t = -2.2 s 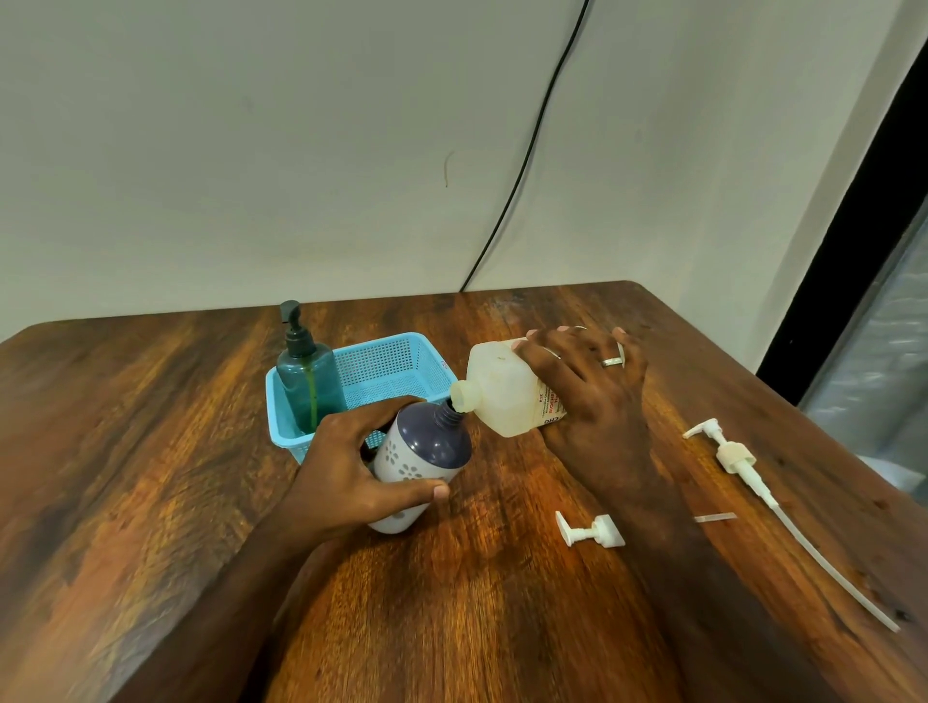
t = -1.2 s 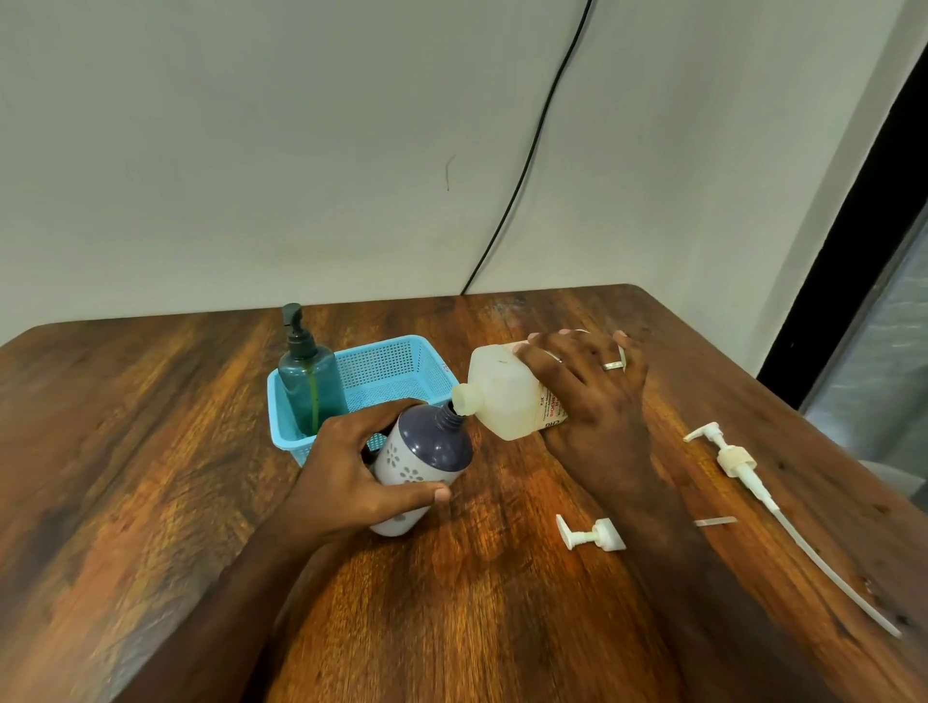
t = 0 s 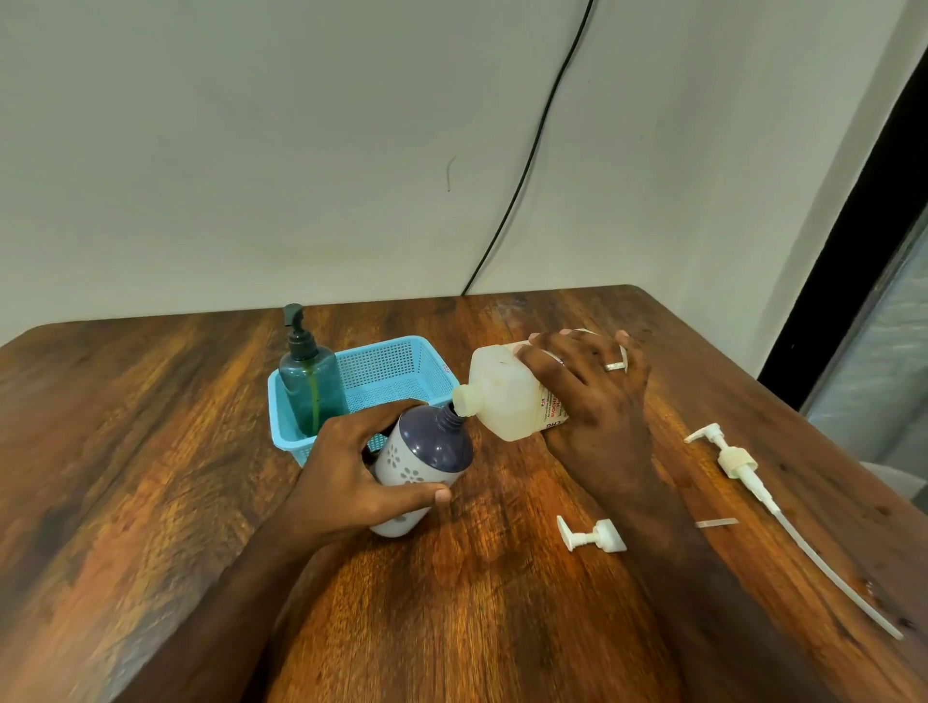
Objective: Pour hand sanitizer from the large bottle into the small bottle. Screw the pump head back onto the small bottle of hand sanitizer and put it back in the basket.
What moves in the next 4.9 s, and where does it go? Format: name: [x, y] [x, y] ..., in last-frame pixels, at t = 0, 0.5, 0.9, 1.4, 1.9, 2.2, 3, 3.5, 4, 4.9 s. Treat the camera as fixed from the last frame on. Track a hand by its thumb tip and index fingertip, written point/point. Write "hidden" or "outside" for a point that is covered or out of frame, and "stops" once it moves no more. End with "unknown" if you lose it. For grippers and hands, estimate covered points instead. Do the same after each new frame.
small purple and white bottle: [420, 467] [420, 466] [420, 466] [420, 466] [421, 466] [420, 466] [453, 470] [454, 459] [453, 456] [493, 479]
large translucent sanitizer bottle: [525, 387] [525, 388] [523, 388] [524, 388] [524, 388] [524, 388] [528, 388] [524, 401] [540, 403] [540, 403]
left hand: [450, 488]/[441, 410] [454, 488]/[441, 410] [450, 488]/[441, 409] [449, 487]/[440, 410] [449, 486]/[442, 409] [448, 485]/[440, 409] [479, 495]/[454, 403] [476, 478]/[447, 400] [477, 474]/[447, 399] [509, 503]/[488, 420]
right hand: [520, 414]/[526, 343] [519, 412]/[526, 343] [519, 415]/[526, 343] [520, 415]/[527, 342] [520, 415]/[526, 343] [520, 414]/[527, 342] [498, 412]/[553, 343] [497, 417]/[548, 358] [531, 446]/[560, 378] [614, 551]/[595, 502]

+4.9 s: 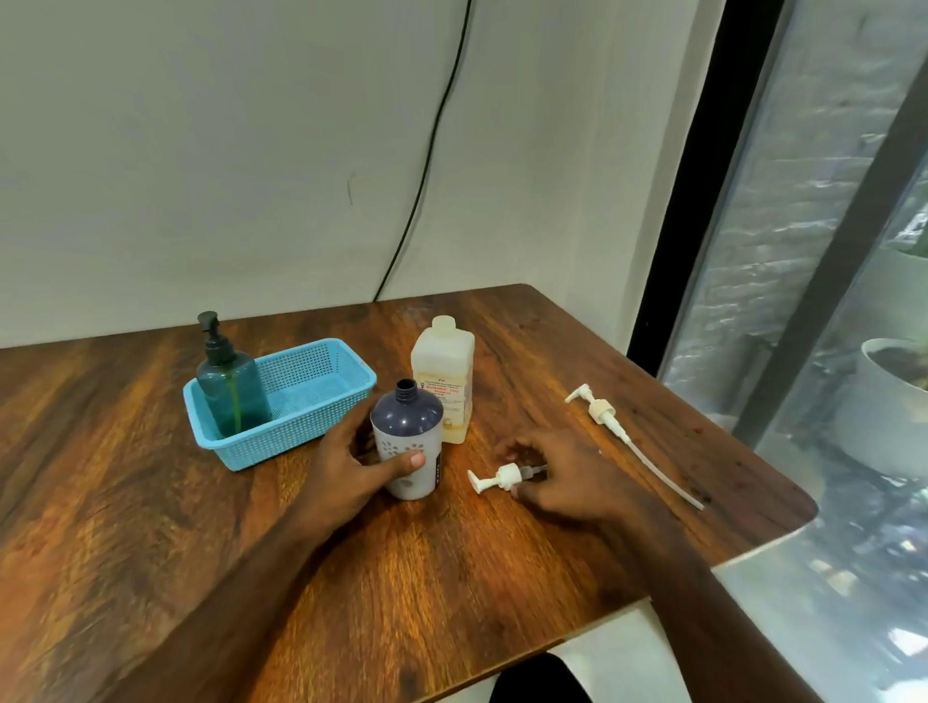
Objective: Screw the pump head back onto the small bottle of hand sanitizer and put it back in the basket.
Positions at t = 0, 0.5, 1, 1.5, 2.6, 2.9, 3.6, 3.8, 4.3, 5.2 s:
small purple and white bottle: [409, 442] [413, 442] [412, 443] [390, 434] [362, 430] [360, 430] [354, 431] [357, 428] [357, 430] [358, 441]
white pump head with short tube: [509, 475] [506, 438] [522, 385] [467, 261] [352, 366] [347, 365] [343, 370] [344, 370] [344, 369] [345, 379]
left hand: [423, 459]/[401, 395] [436, 466]/[396, 396] [434, 463]/[401, 401] [414, 453]/[381, 399] [383, 433]/[349, 390] [381, 435]/[348, 391] [378, 439]/[348, 388] [380, 435]/[348, 389] [374, 442]/[352, 395] [370, 449]/[357, 403]
right hand: [512, 487]/[495, 453] [502, 446]/[499, 420] [519, 391]/[517, 361] [462, 270]/[470, 256] [360, 361]/[355, 351] [329, 374]/[356, 349] [315, 384]/[336, 336] [355, 376]/[358, 341] [339, 377]/[338, 356] [344, 383]/[336, 365]

